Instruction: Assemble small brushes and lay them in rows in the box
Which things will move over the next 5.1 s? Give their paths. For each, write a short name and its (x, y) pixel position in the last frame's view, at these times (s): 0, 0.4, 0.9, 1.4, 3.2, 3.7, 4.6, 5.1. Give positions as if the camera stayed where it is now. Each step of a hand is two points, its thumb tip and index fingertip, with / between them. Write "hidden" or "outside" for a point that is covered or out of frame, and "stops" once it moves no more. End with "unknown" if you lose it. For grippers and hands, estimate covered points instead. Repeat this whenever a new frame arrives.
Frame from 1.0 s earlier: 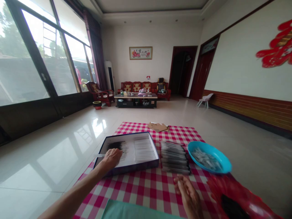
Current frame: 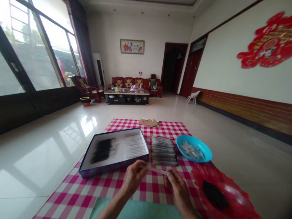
clear plastic pen barrel: (155, 170) (159, 174) (160, 172) (160, 173) (161, 181) (160, 178) stops
left hand: (147, 168)/(147, 168) (156, 175)/(155, 181) (159, 173)/(161, 176) (159, 174)/(159, 180) (163, 179)/(160, 189) (163, 177)/(165, 176) (166, 178)/(167, 181) (165, 176)/(162, 182)

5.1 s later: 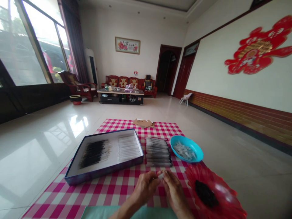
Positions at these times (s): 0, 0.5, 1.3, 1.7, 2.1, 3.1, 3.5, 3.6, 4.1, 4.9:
clear plastic pen barrel: (156, 179) (157, 180) (156, 181) (157, 187) (149, 188) (157, 187) (130, 146) (124, 138) (128, 133) hidden
small translucent cap: (161, 176) (163, 174) (161, 174) (163, 176) (171, 171) hidden hidden hidden hidden hidden
left hand: (159, 179)/(156, 185) (160, 180)/(161, 180) (160, 180)/(160, 188) (161, 186)/(161, 195) (154, 185)/(154, 194) (159, 189)/(159, 196) (133, 148)/(135, 148) (127, 141)/(129, 140) (130, 134)/(132, 133) (155, 165)/(155, 167)
right hand: (165, 174)/(163, 172) (164, 173)/(161, 169) (164, 173)/(159, 169) (170, 172)/(166, 170) (173, 169)/(170, 166) (167, 170)/(164, 167) (158, 183)/(156, 180) stops

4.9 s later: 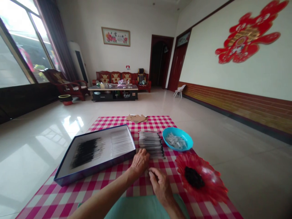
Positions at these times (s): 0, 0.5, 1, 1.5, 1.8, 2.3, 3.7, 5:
clear plastic pen barrel: (151, 158) (150, 166) (138, 179) (137, 175) (136, 175) (136, 175) (136, 173) (135, 173)
small translucent cap: hidden hidden (125, 186) (125, 179) (124, 180) (124, 180) (124, 175) (124, 175)
left hand: (147, 157)/(148, 159) (140, 167)/(142, 170) (148, 173)/(150, 177) (148, 173)/(149, 175) (147, 172)/(148, 174) (146, 171)/(148, 174) stops
right hand: (151, 172)/(147, 171) (160, 164)/(159, 162) (153, 169)/(151, 171) (152, 169)/(151, 170) (152, 168)/(150, 169) (151, 169)/(149, 166) (150, 170)/(150, 164) (151, 167)/(149, 168)

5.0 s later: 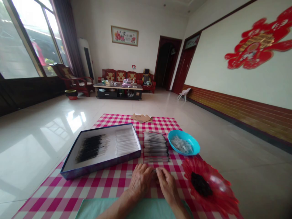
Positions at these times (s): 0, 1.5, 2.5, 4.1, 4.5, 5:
clear plastic pen barrel: (141, 173) (141, 172) (136, 174) (72, 152) (136, 174) (149, 172)
small translucent cap: (129, 175) (129, 173) (124, 176) (58, 151) (135, 184) (159, 176)
thin black pen refill: hidden hidden (170, 172) (90, 148) hidden hidden
left hand: (152, 172)/(154, 174) (151, 171)/(153, 173) (151, 173)/(155, 170) (92, 154)/(94, 156) (144, 163)/(148, 164) (140, 166)/(138, 168)
right hand: (158, 170)/(155, 170) (172, 171)/(169, 165) (191, 170)/(190, 170) (161, 176)/(159, 170) (162, 175)/(158, 172) (162, 176)/(159, 173)

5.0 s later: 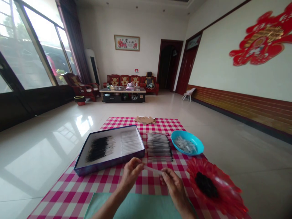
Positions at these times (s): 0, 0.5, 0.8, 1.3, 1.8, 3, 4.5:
clear plastic pen barrel: (152, 170) (157, 171) (157, 173) (156, 177) (156, 172) (156, 178) (153, 183)
left hand: (144, 164)/(142, 166) (158, 174)/(162, 173) (157, 174)/(160, 177) (160, 174)/(158, 181) (157, 173)/(157, 178) (159, 174)/(158, 182) (153, 179)/(154, 189)

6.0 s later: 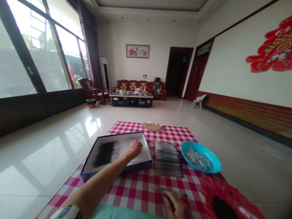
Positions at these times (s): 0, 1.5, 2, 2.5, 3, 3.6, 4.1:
clear pen with black tip: (171, 192) (168, 189) (159, 189) (157, 189) (156, 188) stops
left hand: (141, 147)/(142, 148) (162, 190)/(164, 190) (167, 191)/(167, 195) (165, 190)/(165, 194) (165, 189)/(165, 193) stops
right hand: (166, 197)/(162, 194) (177, 188)/(176, 186) (175, 187)/(174, 188) (174, 188)/(172, 183) stops

